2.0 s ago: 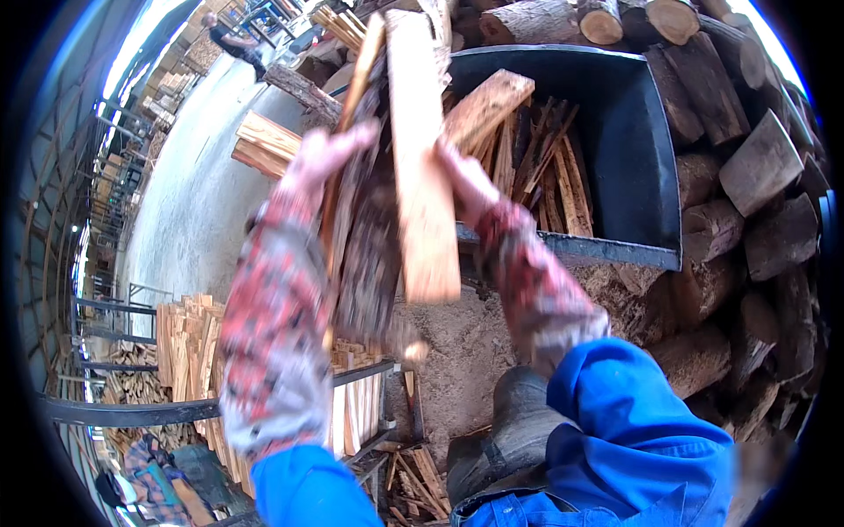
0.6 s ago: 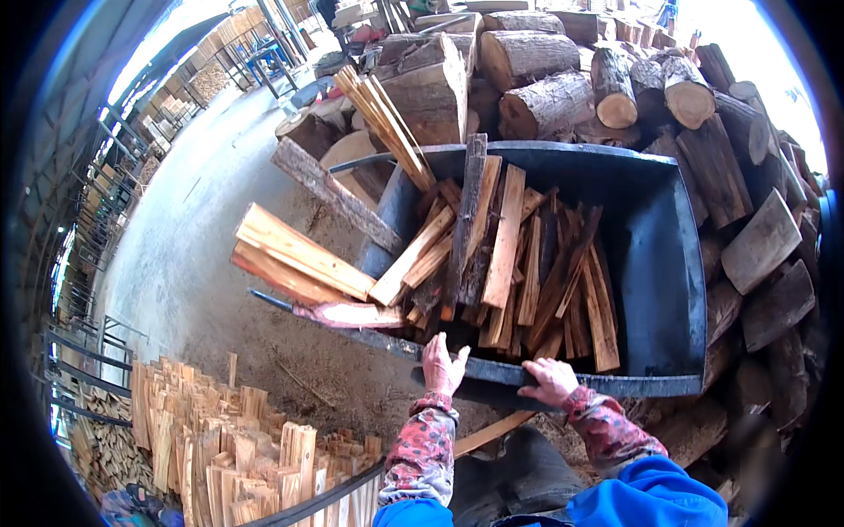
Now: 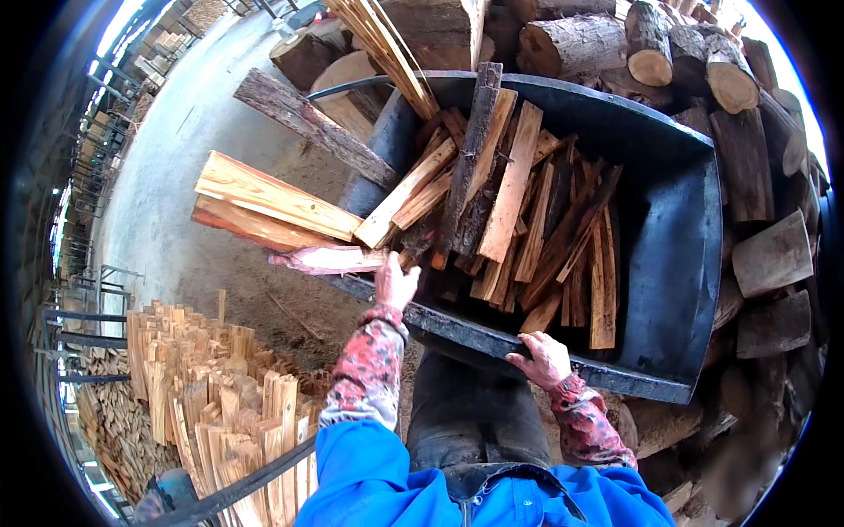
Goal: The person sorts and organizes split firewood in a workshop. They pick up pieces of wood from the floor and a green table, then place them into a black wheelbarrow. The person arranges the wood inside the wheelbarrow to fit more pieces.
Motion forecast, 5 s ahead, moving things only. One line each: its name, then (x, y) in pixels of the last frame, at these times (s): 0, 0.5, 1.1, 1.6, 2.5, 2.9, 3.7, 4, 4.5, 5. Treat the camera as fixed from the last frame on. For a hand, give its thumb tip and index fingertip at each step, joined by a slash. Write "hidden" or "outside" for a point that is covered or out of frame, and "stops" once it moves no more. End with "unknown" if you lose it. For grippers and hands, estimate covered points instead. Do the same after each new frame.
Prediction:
long dark bark slab: (468, 161) (468, 161) (468, 161) (468, 161) (444, 178) (433, 161) (435, 183) stops
narrow pale plank: (406, 192) (414, 187) (428, 203) (428, 203) hidden hidden hidden hidden hidden hidden
bark slab with tan cut end: hidden hidden hidden hidden (491, 188) (491, 188) (499, 174) (510, 188) stops
wide pale plank with dark back: hidden hidden hidden hidden hidden hidden hidden hidden (488, 204) (495, 222)
left hand: (415, 269)/(397, 255) (394, 242)/(384, 219) (395, 247)/(380, 224) (416, 224)/(403, 210) (464, 167)/(461, 164) (449, 171)/(433, 152) (483, 238)/(481, 209) (449, 231)/(459, 206) (470, 240)/(477, 209) (490, 234)/(493, 224)
right hand: (508, 359)/(522, 337) (518, 346)/(538, 335) (518, 343)/(537, 335) (517, 341)/(537, 335) (518, 341)/(540, 337) (519, 337)/(540, 334) (513, 338)/(535, 331) (514, 339)/(533, 330) stops

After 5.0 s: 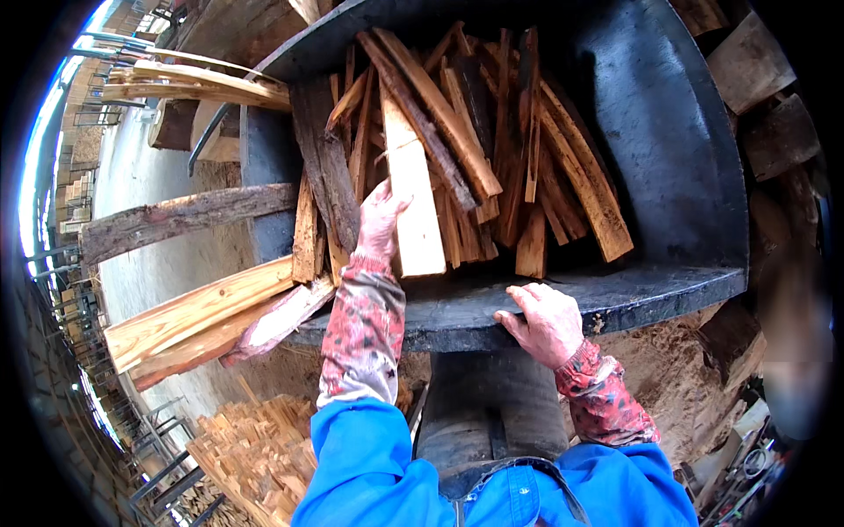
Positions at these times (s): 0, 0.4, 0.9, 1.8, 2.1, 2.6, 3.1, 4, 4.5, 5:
wide pale plank with dark back: (411, 178) (437, 165) (423, 142) (402, 118) (429, 114) (456, 130) (446, 189) hidden hidden hidden
left hand: (414, 196)/(412, 180) (435, 179)/(440, 174) (415, 150)/(394, 161) (383, 236)/(362, 225) (387, 290)/(367, 272) (363, 310)/(356, 304) (363, 309)/(357, 306) (531, 389)/(518, 387) (565, 404)/(563, 403) (593, 420)/(593, 418)
right hand: (503, 316)/(514, 292) (495, 308)/(505, 274) (496, 251)/(492, 215) (437, 229)/(453, 191) (458, 208)/(482, 160) (494, 210)/(503, 209) (520, 316)/(516, 285) (533, 253)/(541, 230) (527, 251)/(520, 214) (549, 324)/(535, 301)

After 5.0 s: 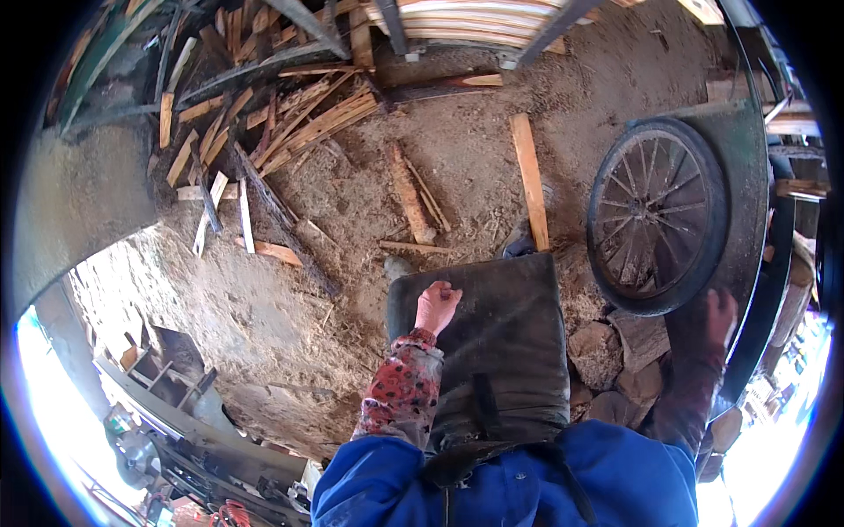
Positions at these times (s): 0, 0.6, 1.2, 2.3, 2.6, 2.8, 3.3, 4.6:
dark bark slab with orange tip: (530, 180) (526, 168) (547, 162) (446, 166) (428, 185) (428, 185) (425, 196) (412, 226)
thin wooden sticks: (426, 195) (426, 195) (426, 195) (438, 196) hidden hidden hidden (393, 206)
reddish-brown slab with pale end: (442, 88) (442, 88) (442, 88) (442, 88) (442, 88) (442, 88) (437, 95) (418, 231)
long pale split plank: hidden hidden hidden hidden (439, 98) (439, 98) hidden (445, 171)
left hand: (459, 292)/(449, 289) (427, 271)/(423, 275) (426, 256)/(421, 264) (448, 209)/(448, 205) (426, 208)/(439, 207) (442, 212)/(443, 209) (443, 224)/(443, 221) (421, 243)/(422, 242)
right hand: (709, 291)/(721, 287) (514, 206)/(527, 199) (539, 185)/(541, 181) (448, 170)/(448, 167) (430, 188)/(439, 186) (443, 157)/(449, 148) (474, 111)/(468, 86) (449, 204)/(460, 191)

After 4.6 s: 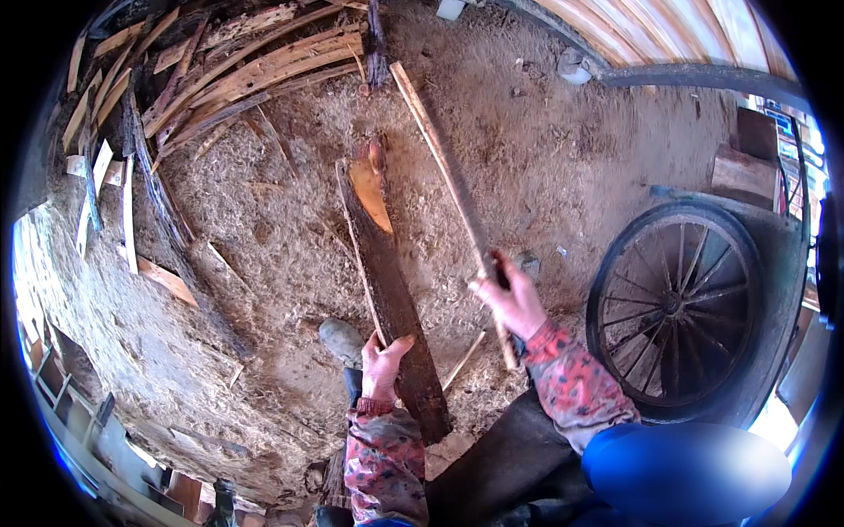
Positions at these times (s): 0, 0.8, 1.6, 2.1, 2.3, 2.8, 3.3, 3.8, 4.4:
dark bark slab with orange tip: (389, 296) (290, 307) (262, 314) (259, 306) (255, 314) (267, 309) (272, 312) (274, 311) (286, 308)
reddish-brown slab with pale end: (400, 310) (318, 333) (279, 333) (276, 326) (269, 334) (293, 334) (302, 332) (307, 328) (331, 363)
long pale split plank: (459, 211) (449, 158) stops
speckled orange wood slab: (373, 155) (373, 155) (323, 227) (291, 199) (276, 210) (423, 190) (365, 209) (364, 211) (263, 327)
left hand: (408, 337)/(405, 327) (331, 359)/(323, 348) (298, 349)/(295, 340) (296, 347)/(294, 341) (292, 350)/(292, 344) (297, 344)/(297, 340) (302, 339)/(301, 336) (305, 339)/(303, 333) (312, 329)/(312, 327)
right hand: (475, 286)/(485, 257) (393, 265)/(418, 248) (347, 246)/(368, 239) (292, 221)/(303, 218) (288, 224)/(299, 219) (432, 214)/(444, 199) (409, 249)/(418, 215) (392, 248)/(411, 230) (332, 332)/(338, 313)

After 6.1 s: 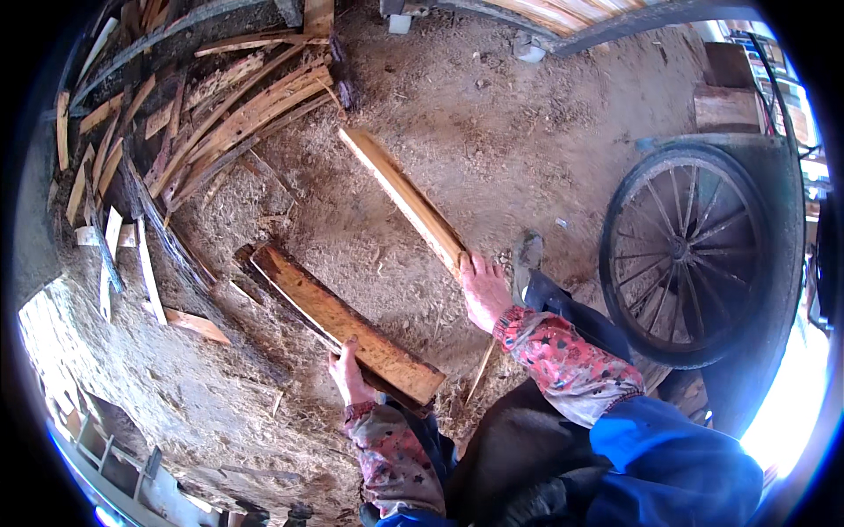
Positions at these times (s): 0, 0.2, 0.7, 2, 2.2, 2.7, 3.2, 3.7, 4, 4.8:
long pale split plank: (411, 208) (415, 217) (446, 263) (627, 449) (725, 387) hidden (792, 348) hidden hidden hidden
speckled orange wood slab: (348, 329) (371, 342) (414, 365) (546, 494) (677, 464) hidden (786, 360) hidden hidden hidden
left hand: (352, 341)/(349, 336) (369, 353)/(372, 346) (407, 381)/(420, 366) (558, 482)/(555, 444) (713, 424)/(681, 403) unknown
right hand: (471, 290)/(467, 252) (479, 290)/(468, 255) (511, 346)/(507, 303) outside/(607, 459) (714, 490)/(692, 426) unknown

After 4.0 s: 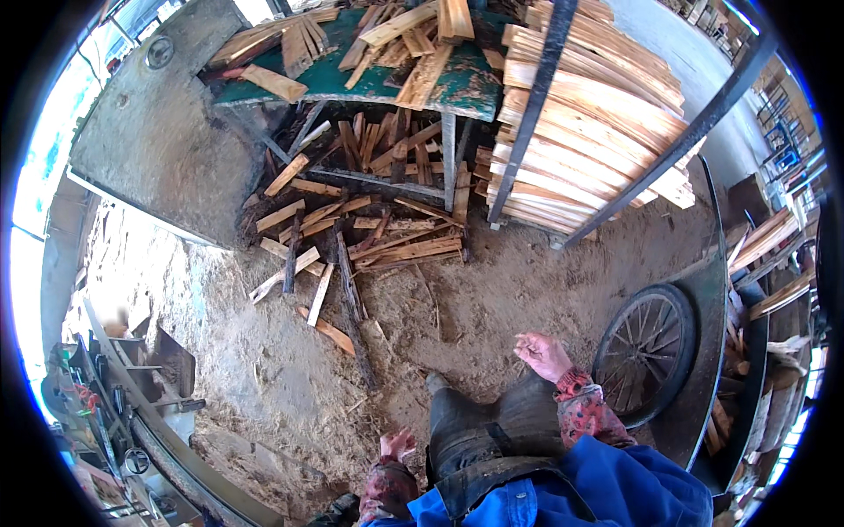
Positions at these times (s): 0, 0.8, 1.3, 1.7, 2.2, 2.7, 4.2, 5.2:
tan slab with reddish bark side: (273, 83) (273, 83) (273, 83) (264, 83) (260, 88) (256, 85) (278, 144) hidden
left hand: (408, 429)/(407, 434) (369, 344)/(373, 351) (317, 214)/(321, 220) (274, 115)/(283, 121) (288, 116)/(285, 115) (278, 132)/(252, 127) (301, 231)/(277, 216) (341, 114)/(336, 114)
right hand: (517, 352)/(517, 340) (486, 183)/(487, 181) (464, 120)/(466, 114) (483, 125)/(487, 122) (487, 118)/(493, 120) (485, 120)/(490, 123) (481, 114)/(483, 115) (465, 92)/(473, 99)

